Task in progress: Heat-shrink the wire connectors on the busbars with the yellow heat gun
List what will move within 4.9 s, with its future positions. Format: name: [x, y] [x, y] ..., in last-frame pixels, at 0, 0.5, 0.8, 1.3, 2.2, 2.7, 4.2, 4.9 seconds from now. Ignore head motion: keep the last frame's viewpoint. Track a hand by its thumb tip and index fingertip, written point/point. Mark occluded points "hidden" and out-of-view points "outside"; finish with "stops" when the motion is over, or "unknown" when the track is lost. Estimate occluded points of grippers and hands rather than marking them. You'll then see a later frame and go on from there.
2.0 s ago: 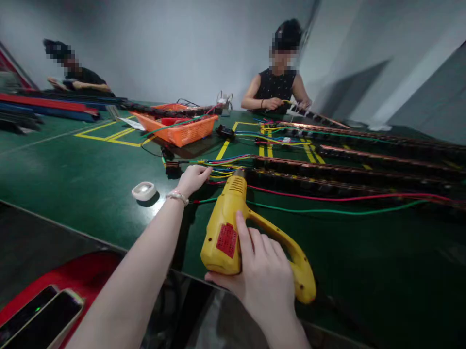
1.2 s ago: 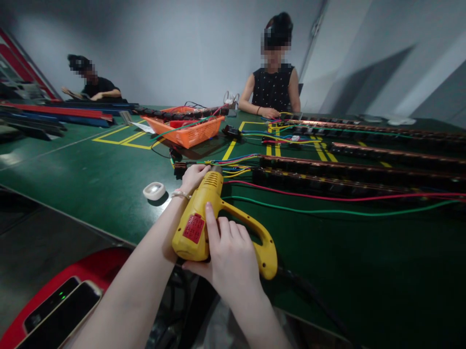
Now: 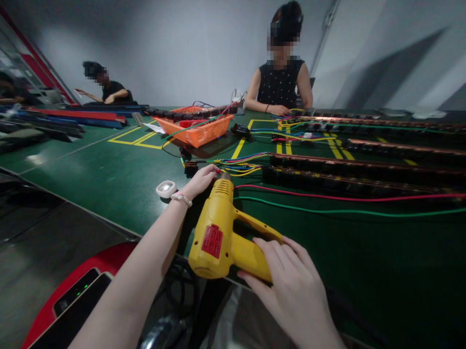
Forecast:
yellow heat gun: [221, 231] [239, 231] [263, 225] [251, 224] [224, 225] [253, 221] [208, 220] [257, 218]
left hand: [216, 175]/[220, 175] [213, 174]/[217, 177] [213, 175]/[217, 180] [219, 169]/[213, 183] [220, 169]/[210, 183] [214, 166]/[212, 175] [215, 176]/[217, 173] [214, 173]/[218, 172]
right hand: [242, 268]/[254, 242] [269, 268]/[274, 240] [296, 268]/[299, 236] [276, 264]/[288, 249] [250, 255]/[260, 237] [279, 256]/[290, 237] [191, 262]/[226, 230] [241, 257]/[275, 229]

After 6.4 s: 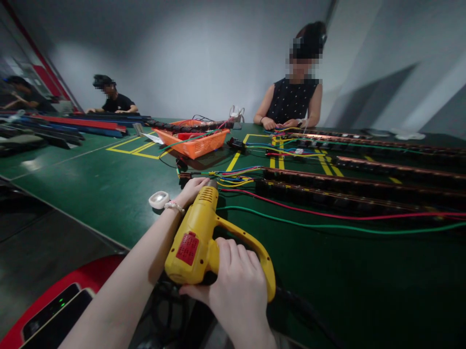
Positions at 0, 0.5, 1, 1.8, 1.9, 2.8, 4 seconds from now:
yellow heat gun: [199, 237] [213, 245] [210, 243] [246, 235] [246, 235] [249, 241] [262, 239]
left hand: [210, 178]/[206, 189] [211, 187]/[208, 196] [210, 191]/[209, 187] [209, 183]/[211, 184] [210, 182]/[212, 185] [213, 176]/[210, 191] [215, 170]/[210, 183]
right hand: [174, 293]/[216, 243] [203, 310]/[231, 252] [222, 218]/[225, 225] [239, 203]/[239, 219] [236, 203]/[238, 220] [255, 215]/[253, 225] [269, 221]/[262, 220]

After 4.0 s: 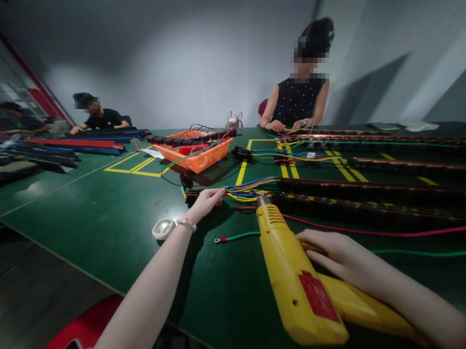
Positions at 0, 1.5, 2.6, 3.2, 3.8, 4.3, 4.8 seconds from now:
yellow heat gun: [299, 277] [241, 271] [288, 271] [290, 272] [231, 273] [230, 274] [267, 279]
right hand: [303, 253]/[291, 248] [256, 246]/[251, 244] [304, 252]/[291, 251] [303, 252]/[292, 252] [250, 251]/[247, 246] [250, 252]/[248, 249] [285, 258]/[276, 253]

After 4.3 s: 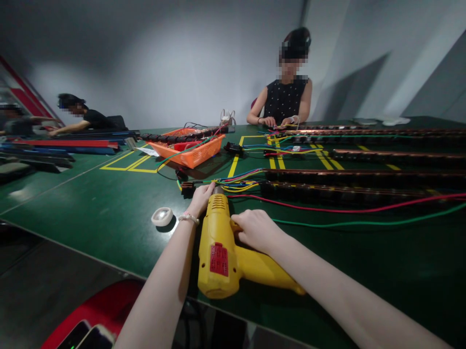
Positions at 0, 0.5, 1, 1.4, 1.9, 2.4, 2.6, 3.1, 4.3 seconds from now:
yellow heat gun: [222, 249] [254, 252] [276, 246] [270, 251] [224, 256] [225, 254] [233, 254] [269, 252] [281, 262]
left hand: [216, 182]/[211, 195] [216, 184]/[215, 198] [217, 183]/[215, 198] [217, 182]/[215, 197] [216, 183]/[215, 195] [214, 187]/[213, 197] [214, 187]/[216, 197] [221, 186]/[221, 196] [215, 178]/[217, 193]
right hand: [239, 230]/[238, 229] [269, 233]/[261, 231] [287, 228]/[278, 226] [281, 232]/[274, 234] [242, 234]/[238, 233] [242, 236]/[242, 233] [250, 236]/[251, 234] [282, 234]/[282, 235] [290, 242]/[287, 244]

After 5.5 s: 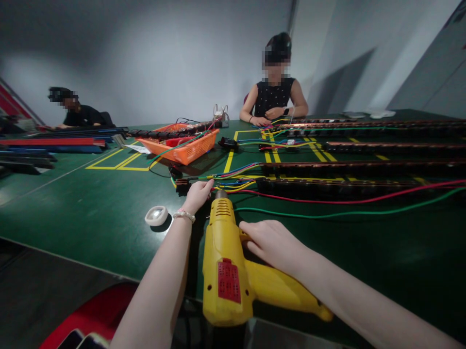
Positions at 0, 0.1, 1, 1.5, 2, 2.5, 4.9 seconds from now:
yellow heat gun: [229, 266] [238, 265] [269, 253] [233, 267] [222, 267] [254, 258] [229, 252]
right hand: [248, 240]/[245, 239] [255, 240]/[253, 240] [282, 233]/[279, 235] [250, 240]/[249, 241] [240, 242]/[240, 242] [269, 239]/[269, 240] [231, 291]/[214, 267]

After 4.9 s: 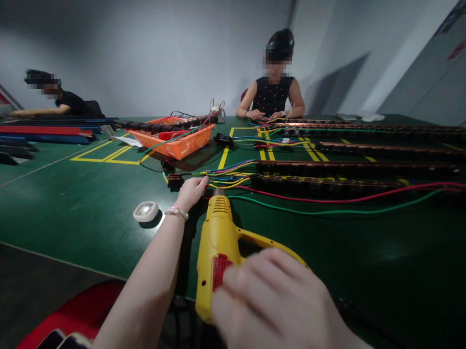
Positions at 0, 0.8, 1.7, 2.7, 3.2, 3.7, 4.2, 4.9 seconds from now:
yellow heat gun: [220, 250] [205, 248] [251, 247] [271, 237] [246, 248] [208, 251] [208, 249] [252, 242]
right hand: [221, 291]/[204, 266] [196, 234]/[219, 207] [250, 205]/[255, 226] [279, 222]/[277, 223] [260, 225]/[257, 225] [227, 229]/[226, 225] [227, 229]/[227, 224] [271, 224]/[267, 224]

